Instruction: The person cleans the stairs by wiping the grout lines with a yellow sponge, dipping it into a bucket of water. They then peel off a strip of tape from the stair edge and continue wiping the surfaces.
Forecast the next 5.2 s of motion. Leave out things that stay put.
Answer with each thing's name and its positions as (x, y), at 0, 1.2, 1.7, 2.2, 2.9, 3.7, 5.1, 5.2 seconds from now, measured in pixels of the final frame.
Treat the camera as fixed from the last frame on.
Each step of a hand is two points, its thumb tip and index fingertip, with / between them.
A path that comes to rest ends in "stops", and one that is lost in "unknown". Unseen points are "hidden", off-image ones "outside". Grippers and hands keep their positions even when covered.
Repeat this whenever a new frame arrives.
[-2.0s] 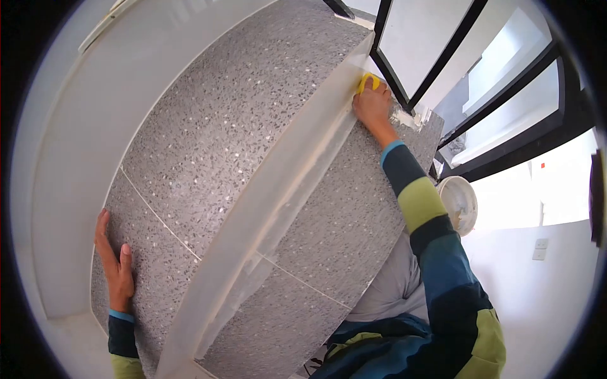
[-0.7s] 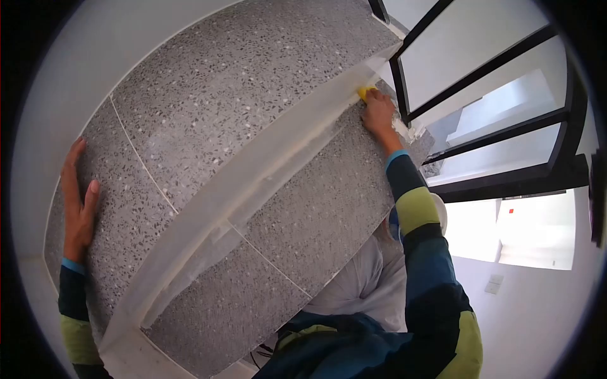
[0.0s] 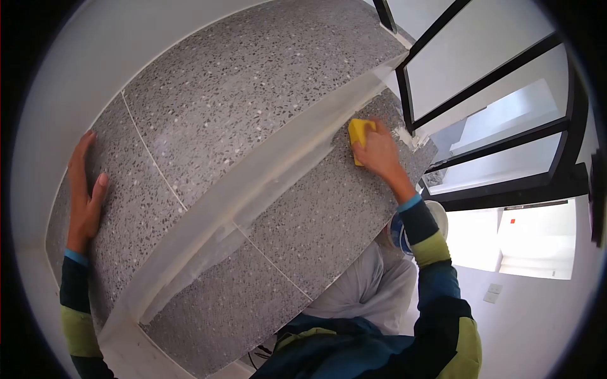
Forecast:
yellow sponge: (359, 136) (373, 101) (381, 94) (381, 92) (380, 95) (352, 130) (414, 235) (416, 224)
right hand: (359, 143)/(365, 120) (370, 104)/(376, 99) (376, 95)/(380, 92) (377, 96)/(382, 94) (374, 100)/(380, 94) (355, 119)/(358, 114) (406, 223)/(404, 220) (413, 223)/(416, 218)

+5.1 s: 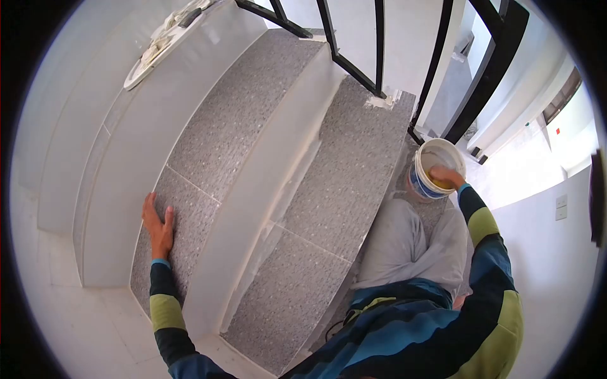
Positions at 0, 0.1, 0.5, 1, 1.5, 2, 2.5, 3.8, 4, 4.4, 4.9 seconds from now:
yellow sponge: (441, 181) (434, 168) (429, 166) (436, 166) (352, 103) (340, 76) (343, 84) (337, 89) (332, 95) (332, 106) (337, 87)
right hand: (427, 173)/(427, 173) (429, 169)/(433, 164) (429, 169)/(427, 162) (433, 165)/(439, 164) (348, 103)/(353, 91) (336, 85)/(343, 70) (339, 91)/(343, 76) (345, 93)/(336, 80) (340, 102)/(333, 93) (336, 115)/(331, 98) (333, 92)/(343, 78)

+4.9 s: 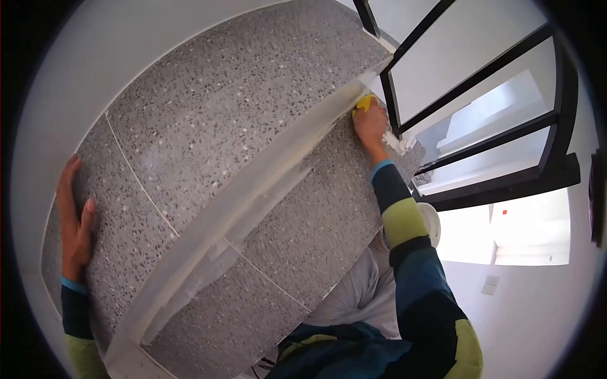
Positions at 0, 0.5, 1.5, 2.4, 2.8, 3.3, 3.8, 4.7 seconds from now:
yellow sponge: (364, 103) (345, 127) (364, 98) (359, 104) (356, 116) (352, 127) (305, 159) (310, 152)
right hand: (359, 107)/(375, 97) (348, 119)/(357, 111) (357, 102)/(367, 100) (351, 111)/(360, 104) (347, 119)/(354, 110) (359, 137)/(354, 112) (317, 170)/(309, 154) (322, 162)/(315, 148)

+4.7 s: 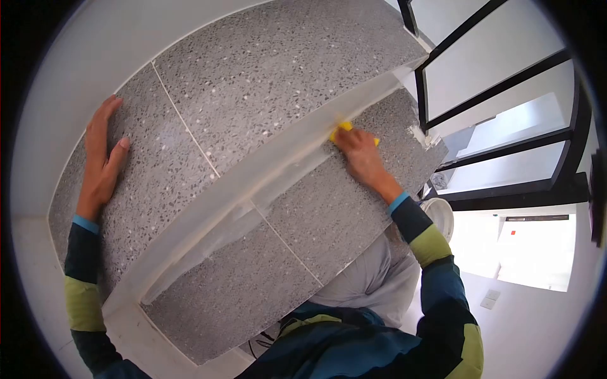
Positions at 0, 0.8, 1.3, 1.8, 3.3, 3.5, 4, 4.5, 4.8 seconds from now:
yellow sponge: (343, 131) (345, 134) (343, 135) (331, 140) (365, 123) (284, 185) (352, 136) (281, 235) (363, 206)
left hand: (122, 140)/(117, 101) (123, 137)/(118, 98) (122, 138)/(116, 100) (123, 136)/(116, 97) (130, 134)/(127, 99) (132, 135)/(129, 99) (129, 132)/(124, 98) (125, 132)/(118, 95) (123, 129)/(113, 94)
right hand: (353, 142)/(349, 129) (340, 146)/(340, 135) (333, 153)/(329, 143) (333, 153)/(329, 140) (340, 128)/(354, 116) (268, 194)/(277, 177) (335, 137)/(343, 130) (290, 251)/(286, 236) (326, 206)/(322, 193)

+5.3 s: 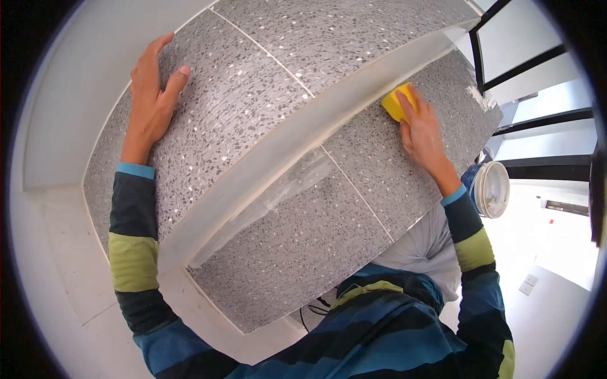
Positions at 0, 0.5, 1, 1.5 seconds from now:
yellow sponge: (398, 101) (308, 166) (316, 153) (337, 136)
right hand: (405, 124)/(402, 94) (329, 176)/(315, 154) (336, 165)/(313, 159) (359, 150)/(337, 139)

